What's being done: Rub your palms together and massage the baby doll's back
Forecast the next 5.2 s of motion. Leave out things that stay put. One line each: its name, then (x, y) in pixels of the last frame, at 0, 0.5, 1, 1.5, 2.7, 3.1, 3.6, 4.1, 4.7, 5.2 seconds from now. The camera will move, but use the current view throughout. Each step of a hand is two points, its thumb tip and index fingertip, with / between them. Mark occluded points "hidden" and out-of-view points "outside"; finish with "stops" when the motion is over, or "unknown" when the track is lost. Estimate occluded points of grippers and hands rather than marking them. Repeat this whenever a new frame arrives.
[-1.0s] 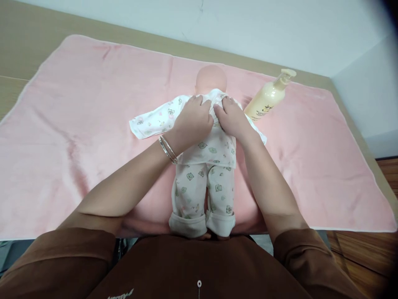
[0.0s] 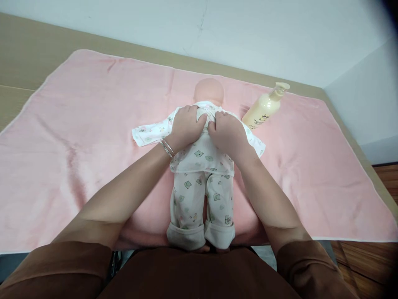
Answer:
left hand: (203, 115)/(200, 114) (202, 115)/(199, 110) (203, 115)/(201, 111) (204, 124)/(206, 127) (209, 126)/(213, 124) (204, 117)/(203, 110) (205, 115)/(201, 113) (204, 112)/(199, 112) (202, 114)/(201, 113) (202, 115)/(201, 113)
right hand: (213, 120)/(214, 124) (211, 115)/(216, 111) (211, 114)/(217, 111) (211, 115)/(217, 111) (220, 112)/(217, 115) (215, 121)/(216, 125) (212, 113)/(218, 114) (214, 120)/(212, 108) (213, 118)/(216, 100) (208, 123)/(207, 108)

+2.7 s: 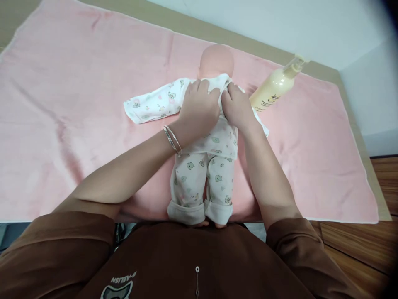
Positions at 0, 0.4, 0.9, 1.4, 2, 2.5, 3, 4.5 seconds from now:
left hand: (212, 104)/(217, 102) (206, 94)/(206, 86) (208, 92)/(203, 89) (207, 87)/(202, 87) (205, 91)/(203, 89) (205, 91)/(203, 89) (275, 46)/(274, 39) outside
right hand: (225, 89)/(221, 93) (219, 99)/(219, 104) (216, 89)/(222, 92) (218, 98)/(216, 84) (217, 94)/(221, 72) (211, 100)/(211, 83) (289, 58)/(311, 30) (276, 63)/(276, 56)

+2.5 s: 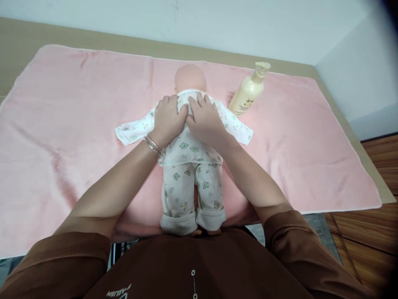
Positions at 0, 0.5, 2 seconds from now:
left hand: (185, 106)/(184, 104) (235, 61)/(235, 55) outside
right hand: (191, 114)/(189, 98) (251, 68)/(265, 42) (243, 73)/(243, 67)

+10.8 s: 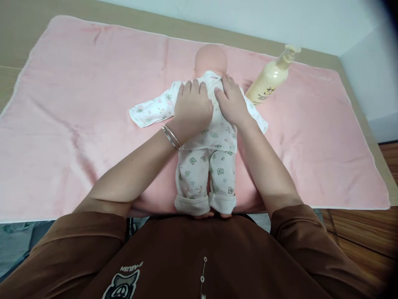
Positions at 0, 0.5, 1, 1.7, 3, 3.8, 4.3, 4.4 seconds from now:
left hand: (214, 98)/(209, 90) (207, 95)/(206, 96) (207, 91)/(205, 87) (201, 94)/(208, 92) (199, 89)/(202, 90) (202, 88)/(204, 90) (205, 96)/(208, 94) (203, 92)/(205, 90)
right hand: (215, 89)/(217, 77) (213, 92)/(213, 91) (211, 98)/(208, 87) (214, 93)/(206, 93) (208, 82)/(218, 89) (213, 98)/(215, 98) (213, 93)/(217, 91) (211, 97)/(214, 96)

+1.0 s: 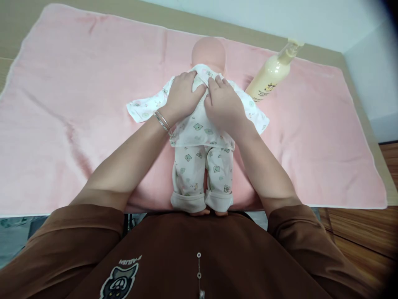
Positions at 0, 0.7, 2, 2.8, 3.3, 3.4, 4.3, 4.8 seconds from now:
right hand: (210, 93)/(207, 82) (212, 88)/(205, 89) (207, 77)/(218, 85) (211, 94)/(214, 94) (212, 89)/(216, 87) (210, 93)/(213, 92) (212, 91)/(212, 93) (211, 82)/(218, 86)

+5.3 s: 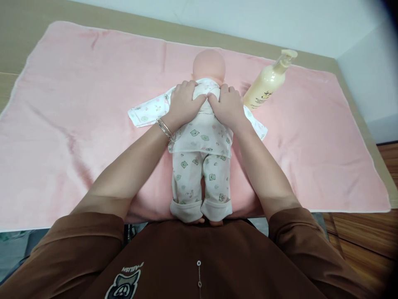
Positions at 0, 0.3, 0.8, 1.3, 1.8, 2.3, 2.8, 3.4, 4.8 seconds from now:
left hand: (203, 97)/(200, 88) (203, 98)/(203, 92) (204, 106)/(207, 109) (199, 92)/(202, 90) (199, 96)/(203, 100) (211, 104)/(210, 103) (202, 93)/(200, 87) (200, 94)/(201, 89) (201, 93)/(204, 88)
right hand: (209, 92)/(219, 93) (210, 93)/(219, 94) (212, 91)/(218, 92) (204, 101)/(206, 88) (207, 96)/(214, 94) (212, 92)/(216, 89) (209, 92)/(215, 96) (209, 93)/(215, 92) (205, 105)/(209, 87)

